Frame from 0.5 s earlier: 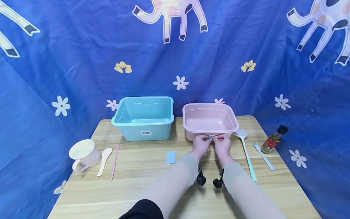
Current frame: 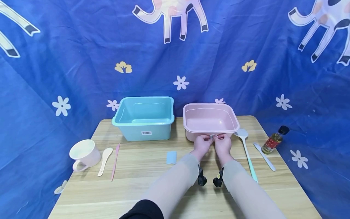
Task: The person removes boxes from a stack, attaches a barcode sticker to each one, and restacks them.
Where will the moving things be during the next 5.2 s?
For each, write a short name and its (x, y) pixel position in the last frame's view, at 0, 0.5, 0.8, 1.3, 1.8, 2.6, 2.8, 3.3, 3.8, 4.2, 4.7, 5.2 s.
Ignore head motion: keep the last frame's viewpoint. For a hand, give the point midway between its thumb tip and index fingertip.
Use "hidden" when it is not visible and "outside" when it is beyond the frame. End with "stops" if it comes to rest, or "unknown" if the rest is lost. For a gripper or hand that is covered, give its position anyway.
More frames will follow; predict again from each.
left hand: (203, 140) (204, 139) (203, 139) (198, 140) (202, 141) (203, 142) (203, 141) (202, 141) (202, 141) (202, 142) (200, 142) (181, 136)
right hand: (207, 137) (206, 137) (206, 137) (206, 138) (206, 137) (207, 137) (207, 137) (209, 138) (207, 138) (206, 140) (205, 139) (221, 140)

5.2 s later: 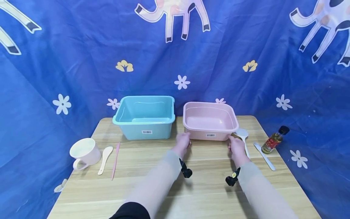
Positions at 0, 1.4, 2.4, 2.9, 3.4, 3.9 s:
pink plastic tub: (210, 120) (217, 116) (171, 80) (140, 89) (141, 99) (143, 106)
white barcode sticker: (211, 135) (218, 131) (174, 97) (142, 107) (144, 117) hidden
left hand: (181, 135) (181, 116) (126, 79) (92, 89) (96, 104) (101, 112)
right hand: (221, 139) (237, 123) (197, 84) (163, 96) (162, 106) (163, 112)

